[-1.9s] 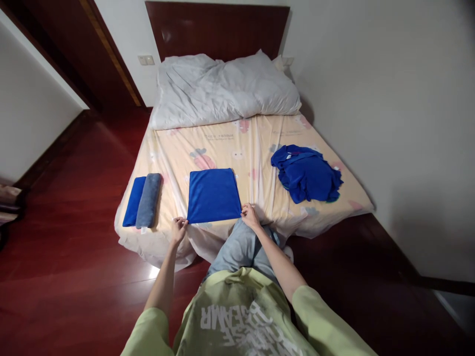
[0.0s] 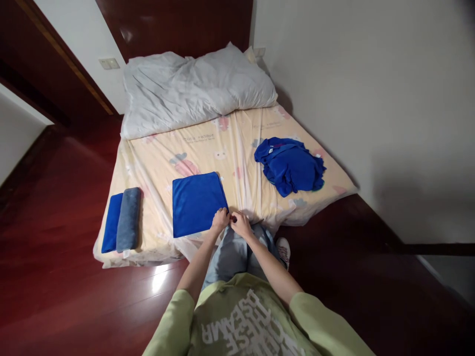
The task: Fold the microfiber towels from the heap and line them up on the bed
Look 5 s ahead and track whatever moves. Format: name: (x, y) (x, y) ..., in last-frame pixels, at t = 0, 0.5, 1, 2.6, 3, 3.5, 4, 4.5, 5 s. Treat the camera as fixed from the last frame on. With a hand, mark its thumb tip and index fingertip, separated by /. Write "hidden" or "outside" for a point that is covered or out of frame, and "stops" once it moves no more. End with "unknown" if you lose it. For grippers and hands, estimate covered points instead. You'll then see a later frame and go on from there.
left hand: (228, 213)/(228, 213) (221, 184)/(217, 182) (222, 180)/(219, 180) (179, 182)/(177, 183) (180, 182)/(178, 180) (174, 178)/(175, 178) (187, 180)/(185, 174) (196, 204)/(192, 194) (176, 236)/(177, 232)

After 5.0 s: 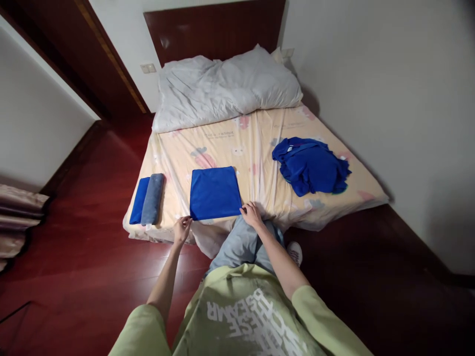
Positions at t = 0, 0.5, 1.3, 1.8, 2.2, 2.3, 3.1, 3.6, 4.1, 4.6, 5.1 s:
left hand: (191, 218)/(192, 215) (193, 215)/(192, 215) (186, 219)/(188, 220) (186, 219)/(187, 219) (189, 219)/(188, 219) (188, 219)/(188, 220) (199, 197)/(198, 190) (206, 192)/(200, 175) (210, 199)/(211, 190) (198, 207)/(198, 198) (198, 207)/(198, 198)
right hand: (242, 208)/(241, 209) (242, 210)/(240, 209) (244, 212)/(242, 212) (246, 213)/(245, 213) (243, 211)/(244, 212) (243, 212)/(244, 213) (249, 205)/(246, 208) (248, 203)/(247, 207) (248, 202)/(246, 202) (235, 209)/(234, 198) (234, 210)/(233, 199)

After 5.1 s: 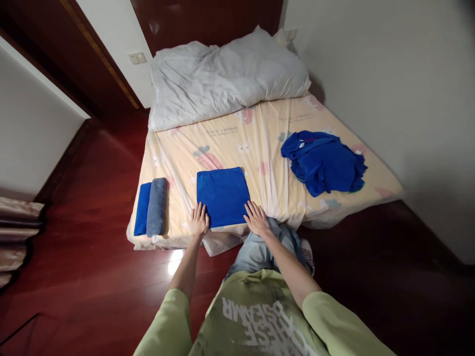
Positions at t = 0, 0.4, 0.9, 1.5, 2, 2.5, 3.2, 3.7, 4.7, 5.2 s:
left hand: (207, 214)/(206, 204) (200, 232)/(200, 222) (198, 229)/(206, 221) (205, 228)/(209, 220) (198, 227)/(207, 219) (197, 227)/(205, 222) (197, 217)/(198, 218) stops
right hand: (245, 216)/(243, 204) (250, 220)/(245, 211) (254, 221)/(245, 212) (254, 217)/(246, 211) (256, 219)/(246, 211) (258, 222)/(248, 215) (253, 210)/(253, 214) (254, 208)/(254, 207) stops

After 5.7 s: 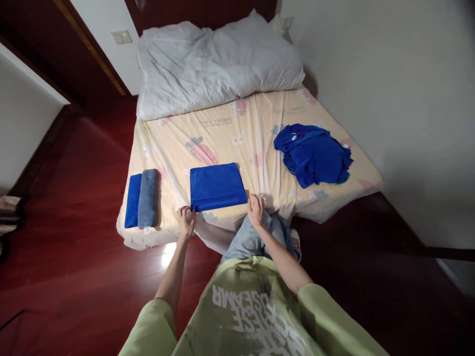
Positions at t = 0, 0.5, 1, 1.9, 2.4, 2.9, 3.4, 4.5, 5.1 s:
blue microfiber towel: (217, 186) (217, 186) (217, 186) (219, 197) stops
left hand: (195, 210)/(193, 207) (209, 210)/(206, 198) (202, 212)/(203, 198) (193, 222)/(202, 209) (191, 220)/(199, 211) (192, 222)/(200, 218) (199, 216)/(202, 215) (197, 214)/(198, 211) (203, 225)/(207, 214)
right hand: (249, 200)/(247, 194) (235, 206)/(232, 194) (238, 205)/(234, 193) (248, 214)/(238, 207) (250, 213)/(240, 202) (251, 214)/(240, 208) (244, 212)/(240, 208) (243, 208)/(242, 204) (241, 219)/(234, 210)

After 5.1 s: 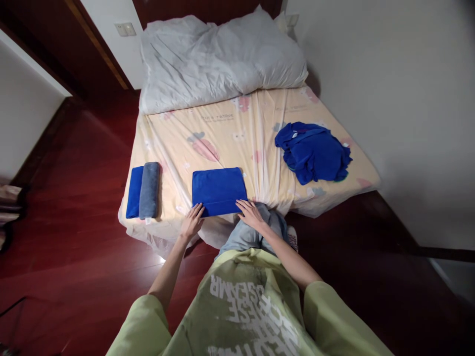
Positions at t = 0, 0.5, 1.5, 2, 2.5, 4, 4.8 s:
left hand: (202, 218)/(207, 208) (196, 216)/(204, 206) (194, 200)/(193, 199) (194, 198)/(192, 199) (194, 198)/(192, 199) (202, 207)/(203, 194) (193, 212)/(200, 202)
right hand: (240, 213)/(233, 204) (244, 208)/(236, 201) (246, 195)/(245, 196) (246, 193)/(246, 195) (246, 193)/(247, 193) (241, 203)/(237, 191) (248, 206)/(240, 197)

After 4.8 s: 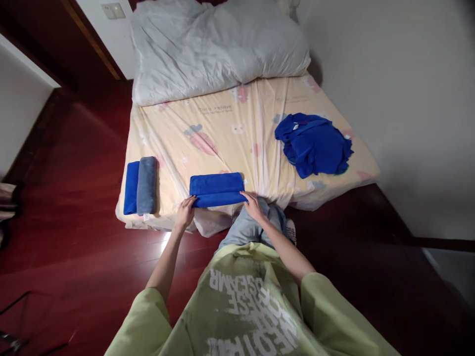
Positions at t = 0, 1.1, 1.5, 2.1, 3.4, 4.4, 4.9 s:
blue microfiber towel: (217, 190) (217, 190) (217, 191) (217, 191) (216, 190) (216, 183) (216, 180)
left hand: (192, 208)/(198, 197) (189, 198)/(190, 198) (190, 198)/(190, 200) (191, 199)/(190, 204) (196, 203)/(200, 193) (192, 190)/(190, 184) (192, 180)/(189, 179)
right hand: (247, 201)/(239, 191) (245, 192)/(245, 194) (244, 193)/(244, 193) (244, 193)/(244, 195) (243, 196)/(234, 189) (241, 183)/(242, 183) (239, 178)/(240, 180)

